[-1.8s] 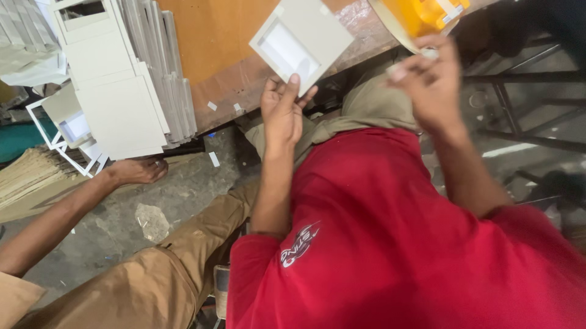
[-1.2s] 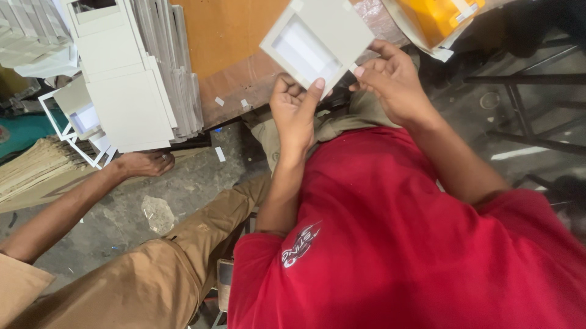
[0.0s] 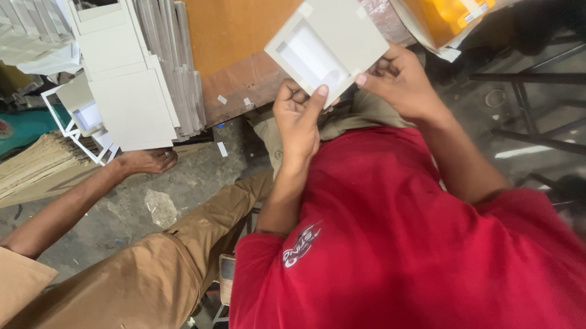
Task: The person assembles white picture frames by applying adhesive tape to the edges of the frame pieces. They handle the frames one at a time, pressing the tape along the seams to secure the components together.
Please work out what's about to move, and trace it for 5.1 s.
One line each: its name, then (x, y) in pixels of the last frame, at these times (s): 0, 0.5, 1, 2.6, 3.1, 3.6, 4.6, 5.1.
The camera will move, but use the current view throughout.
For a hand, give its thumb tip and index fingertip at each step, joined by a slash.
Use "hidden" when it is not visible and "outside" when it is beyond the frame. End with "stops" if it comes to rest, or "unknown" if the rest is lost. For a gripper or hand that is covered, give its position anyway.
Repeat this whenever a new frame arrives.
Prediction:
white cardboard picture frame: (327, 48) (334, 56) (338, 58) (312, 41) hidden hidden hidden hidden
white cardboard frame blank with window: (124, 73) (124, 73) (124, 73) (124, 73) (124, 73) hidden (135, 106) hidden
small piece of white tape: (356, 77) (360, 86) (362, 89) hidden hidden hidden hidden hidden
left hand: (322, 87)/(313, 83) (319, 96)/(319, 79) (323, 100)/(324, 83) (306, 92)/(296, 71) outside outside (145, 93)/(84, 69) unknown
right hand: (359, 78)/(355, 52) (365, 91)/(362, 60) (367, 96)/(370, 76) (354, 87)/(356, 79) (349, 99)/(350, 94) (355, 99)/(354, 94) (363, 92)/(360, 89) (363, 88)/(360, 86)

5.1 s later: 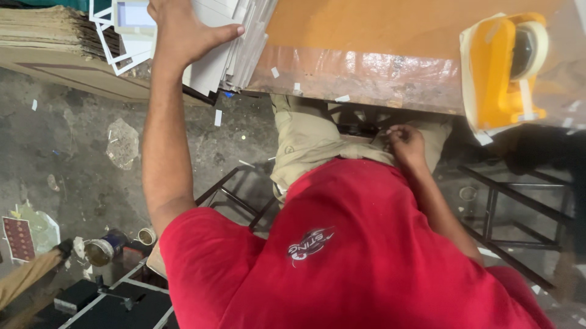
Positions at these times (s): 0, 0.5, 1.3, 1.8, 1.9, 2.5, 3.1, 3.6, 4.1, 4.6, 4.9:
white cardboard frame blank with window: hidden hidden (352, 43) (348, 52) (353, 51) (347, 75) (354, 64) (354, 69) (358, 71) stops
small piece of white tape: hidden hidden hidden hidden hidden hidden hidden (542, 88) (537, 115) (541, 131) (543, 141)
right hand: (391, 132)/(389, 129) (381, 131)/(379, 127) (380, 96)/(395, 50) (384, 104)/(382, 100) (387, 98)/(388, 96) (393, 101)/(401, 96) (547, 98)/(554, 95) (545, 106)/(551, 103) (546, 121)/(579, 120) (529, 135)/(547, 146) (539, 144)/(562, 144)

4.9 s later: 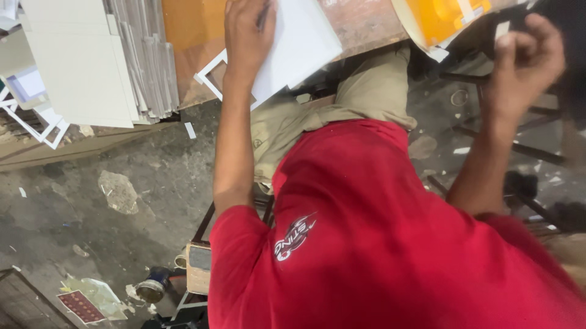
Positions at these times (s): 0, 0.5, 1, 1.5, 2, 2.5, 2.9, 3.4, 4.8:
white cardboard frame blank with window: (279, 50) (264, 39) (264, 35) (265, 32) (263, 36) (263, 38) (263, 36) (244, 35) (291, 61)
small piece of white tape: (502, 30) (392, 41) outside outside outside outside outside hidden hidden
left hand: (272, 5)/outside (283, 23)/(285, 0) (286, 29)/(286, 3) (288, 29)/(288, 4) (290, 32)/(289, 8) (290, 34)/(289, 9) (291, 33)/(290, 10) (262, 16)/outside outside
right hand: (499, 35)/(523, 25) (399, 39)/(404, 36) outside outside outside outside outside outside outside

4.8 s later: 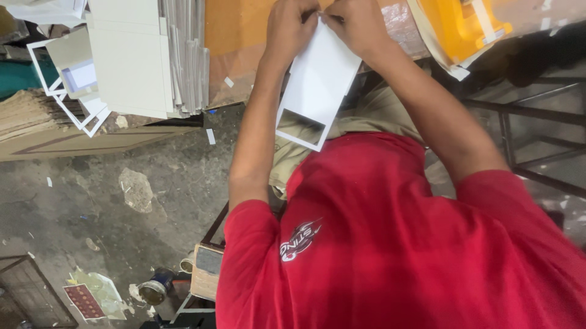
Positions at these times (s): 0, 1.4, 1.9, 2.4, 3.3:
white cardboard frame blank with window: (320, 78) (327, 77) (326, 79) (337, 80) (323, 76)
small piece of white tape: hidden (499, 39) (495, 52) (393, 54) (384, 72)
left hand: (315, 15)/(315, 9) (312, 18)/(311, 10) (333, 32)/(342, 14) (355, 65)/(358, 60) (367, 77)/(362, 75)
right hand: (325, 18)/(327, 14) (501, 46)/(500, 50) (498, 56)/(493, 57) (405, 52)/(395, 54) (396, 70)/(390, 72)

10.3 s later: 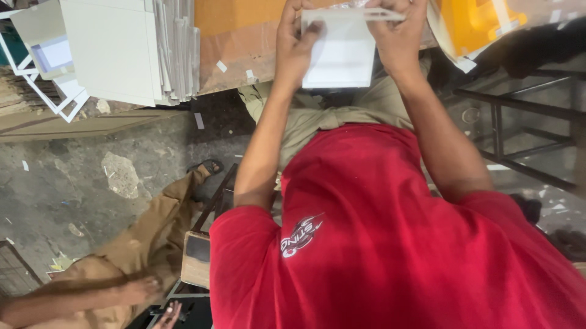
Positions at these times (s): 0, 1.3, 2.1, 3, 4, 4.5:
white cardboard frame blank with window: (339, 46) (311, 70) (296, 69) (335, 40) (316, 58) (321, 46)
left hand: (320, 27)/(313, 8) (326, 67)/(329, 56) (336, 79)/(330, 71) (297, 29)/(293, 21) (297, 25)/(296, 14) (291, 27)/(290, 18)
right hand: (369, 13)/outside (364, 62)/(366, 57) (365, 77)/(367, 72) (350, 51)/(353, 14) (342, 44)/(340, 26) (414, 41)/(411, 25)

